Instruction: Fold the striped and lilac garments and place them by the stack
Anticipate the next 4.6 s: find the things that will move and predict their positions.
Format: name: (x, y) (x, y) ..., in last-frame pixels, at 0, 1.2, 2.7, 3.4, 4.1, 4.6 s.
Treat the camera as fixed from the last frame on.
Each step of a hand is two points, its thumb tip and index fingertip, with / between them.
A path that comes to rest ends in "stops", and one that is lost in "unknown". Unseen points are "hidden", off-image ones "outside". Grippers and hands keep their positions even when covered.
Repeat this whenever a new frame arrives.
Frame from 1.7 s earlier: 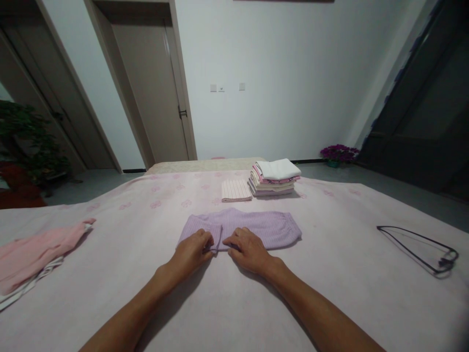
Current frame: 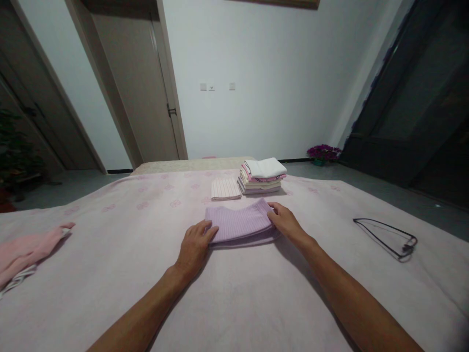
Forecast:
left hand: (203, 240)/(217, 229) (217, 243)/(219, 242) (213, 241)/(221, 238) (221, 240)/(221, 235) (229, 233)/(230, 222) (214, 223)/(208, 212)
right hand: (270, 214)/(264, 206) (267, 243)/(262, 232) (273, 233)/(266, 232) (286, 232)/(271, 226) (263, 224)/(259, 214) (272, 218)/(278, 206)

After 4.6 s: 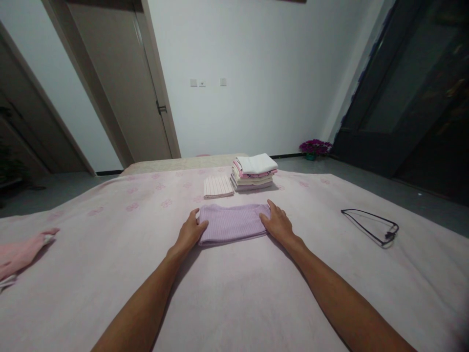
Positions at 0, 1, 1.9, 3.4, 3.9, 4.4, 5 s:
lilac ribbed pants: (234, 223) (216, 226) (216, 226) (212, 228) (214, 224) (231, 227) (239, 212)
left hand: (206, 221)/(199, 210) (196, 247)/(205, 243) (193, 247)/(201, 244) (185, 227)/(176, 217) (193, 222)/(194, 217) (235, 214)/(234, 208) (244, 224)/(240, 210)
right hand: (263, 214)/(269, 201) (237, 239)/(232, 241) (241, 243)/(233, 243) (218, 236)/(217, 218) (205, 252)/(206, 228) (228, 207)/(225, 206) (250, 216)/(245, 206)

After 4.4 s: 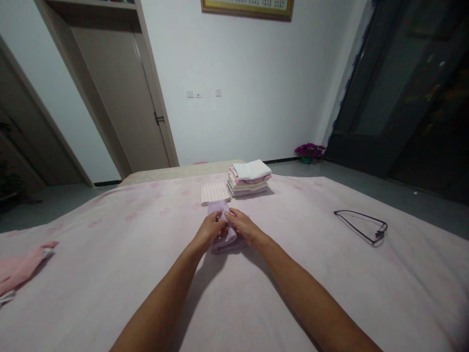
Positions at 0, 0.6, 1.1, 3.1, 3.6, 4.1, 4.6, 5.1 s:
lilac ribbed pants: (227, 233) (235, 217) (235, 217) hidden (208, 188) (213, 183) stops
left hand: (231, 219)/(230, 214) (240, 228)/(236, 215) (243, 232)/(238, 218) (180, 241)/(181, 227) (180, 241)/(183, 230) stops
right hand: (224, 213)/(221, 212) (246, 221)/(241, 211) (240, 222)/(248, 226) unknown

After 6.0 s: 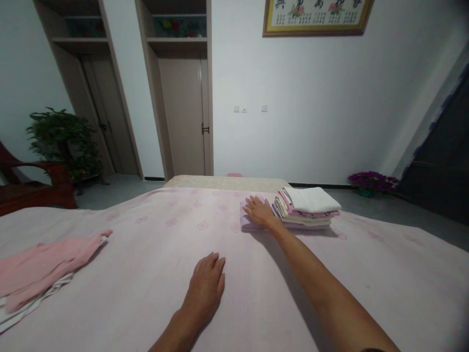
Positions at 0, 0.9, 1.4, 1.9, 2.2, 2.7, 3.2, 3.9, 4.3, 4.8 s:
lilac ribbed pants: (254, 214) (258, 210) (253, 209) (239, 274) (244, 282) (248, 303) (238, 284) (230, 276) (237, 277) (237, 276)
left hand: (219, 274)/(224, 260) (219, 274)/(225, 260) (220, 272)/(225, 257) (215, 248)/(221, 238) (226, 260)/(228, 256) (227, 265)/(232, 266) (213, 254)/(218, 256) (203, 244)/(211, 244) (225, 264)/(223, 246) (226, 273)/(232, 256)
right hand: (246, 210)/(245, 204) (239, 230)/(244, 207) (259, 208)/(259, 207) (258, 243)/(253, 248) (262, 246)/(256, 243) (252, 267)/(247, 261) (264, 266)/(250, 236) (233, 310)/(228, 291) (260, 254)/(252, 244) (245, 274)/(246, 258)

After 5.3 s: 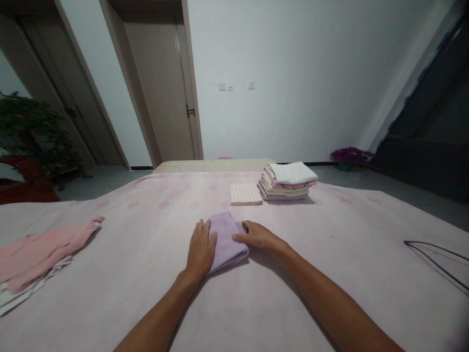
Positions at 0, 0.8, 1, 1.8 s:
lilac ribbed pants: (226, 241) (227, 229) (234, 189) (244, 187)
left hand: (214, 233)/(209, 222) (198, 226)/(194, 217) (199, 226)/(196, 218) (202, 228)/(203, 220)
right hand: (235, 240)/(238, 233) (238, 219)/(241, 213) (245, 186)/(247, 186) (251, 184)/(254, 180)

